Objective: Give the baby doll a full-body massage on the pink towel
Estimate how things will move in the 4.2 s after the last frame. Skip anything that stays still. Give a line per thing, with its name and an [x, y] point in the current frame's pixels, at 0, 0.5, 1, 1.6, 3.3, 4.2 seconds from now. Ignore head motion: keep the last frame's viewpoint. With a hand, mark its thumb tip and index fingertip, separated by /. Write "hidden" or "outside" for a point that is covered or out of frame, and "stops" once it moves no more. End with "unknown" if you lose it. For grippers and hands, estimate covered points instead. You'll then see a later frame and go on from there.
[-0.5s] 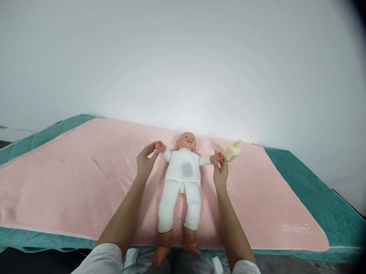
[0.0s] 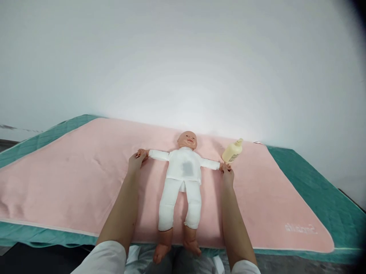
left hand: [147, 152]/[144, 153] [153, 148]/[145, 142] [180, 163]/[181, 156] [180, 166]/[186, 163] unknown
right hand: [222, 164]/[224, 166] [217, 162]/[230, 156] [195, 173]/[190, 166] [193, 174]/[192, 164] [222, 163]/[234, 162] [198, 168]/[195, 161]

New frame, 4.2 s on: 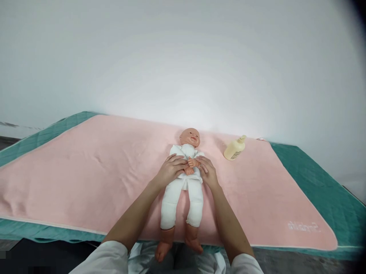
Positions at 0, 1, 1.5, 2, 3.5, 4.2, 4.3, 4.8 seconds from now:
left hand: [184, 170]/[188, 168] [169, 155]/[168, 149] [144, 148]/[147, 151] [154, 150]/[152, 147] [180, 169]/[182, 152] [151, 153]/[149, 152] [151, 154]/[148, 152] [158, 151]/[151, 148]
right hand: [199, 166]/[197, 159] [216, 161]/[226, 154] [219, 162]/[223, 157] [215, 163]/[222, 155] [201, 171]/[201, 161] [221, 163]/[222, 160] [222, 163]/[221, 161] [219, 160]/[228, 156]

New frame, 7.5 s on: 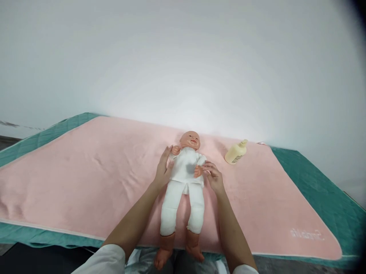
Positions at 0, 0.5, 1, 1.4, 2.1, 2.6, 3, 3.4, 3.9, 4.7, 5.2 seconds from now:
left hand: [173, 160]/[171, 147] [182, 170]/[186, 156] [187, 174]/[192, 165] [185, 171]/[188, 158] [154, 153]/[149, 148] [151, 156]/[150, 154] [152, 156]/[150, 153] [151, 156]/[149, 153] [158, 150]/[148, 142] [174, 142]/[172, 134] [175, 142]/[172, 139]
right hand: [207, 170]/[205, 167] [194, 176]/[194, 167] [193, 176]/[196, 160] [194, 174]/[198, 161] [226, 163]/[225, 159] [222, 166]/[229, 164] [222, 167]/[228, 165] [222, 167]/[228, 164] [219, 162]/[233, 157] [203, 150]/[208, 140] [203, 152]/[208, 146]

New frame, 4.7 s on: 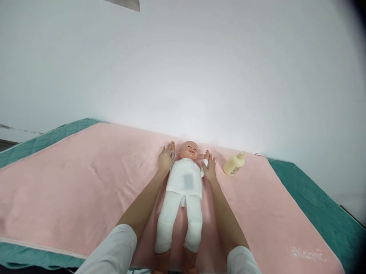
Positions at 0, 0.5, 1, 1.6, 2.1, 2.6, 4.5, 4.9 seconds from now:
left hand: [174, 151]/[172, 143] [174, 151]/[172, 148] [170, 151]/[165, 145] [162, 159]/[155, 146] [158, 190]/[161, 182] [158, 194]/[161, 185] [176, 153]/[174, 147] [175, 155]/[175, 149]
right hand: [202, 160]/[207, 150] [202, 163]/[207, 156] [204, 162]/[209, 153] [218, 180]/[227, 171] [212, 201]/[212, 201] [210, 204]/[209, 192] [200, 159]/[201, 155] [201, 162]/[200, 155]

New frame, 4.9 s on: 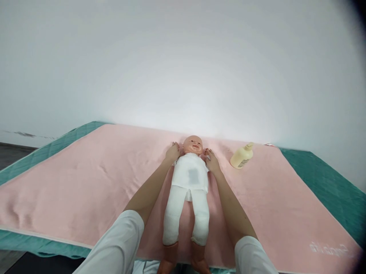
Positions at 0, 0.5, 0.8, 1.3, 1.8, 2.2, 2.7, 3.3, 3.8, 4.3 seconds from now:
left hand: [179, 150]/[178, 145] [171, 143]/[164, 136] [163, 157]/[158, 149] [158, 186]/[157, 172] [157, 188]/[162, 178] [161, 188]/[161, 178] [166, 157]/[158, 143] [177, 150]/[175, 140] [178, 151]/[181, 145] [174, 149]/[169, 139]
right hand: [206, 156]/[205, 149] [217, 154]/[225, 147] [220, 175]/[228, 163] [218, 193]/[219, 184] [213, 199]/[219, 186] [214, 199]/[217, 188] [230, 166]/[229, 158] [207, 157]/[212, 146] unknown

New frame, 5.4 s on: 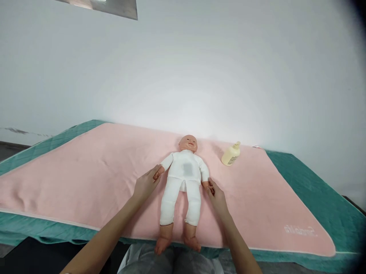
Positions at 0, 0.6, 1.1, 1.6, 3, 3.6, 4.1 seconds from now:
left hand: [158, 175]/[160, 167] [161, 183]/[163, 174] [154, 170]/[147, 160] [172, 148]/[163, 134] [173, 151]/[171, 142] [162, 151]/[155, 147] [156, 176]/[156, 170]
right hand: [208, 186]/[209, 178] [204, 190]/[203, 180] [214, 181]/[220, 171] unknown

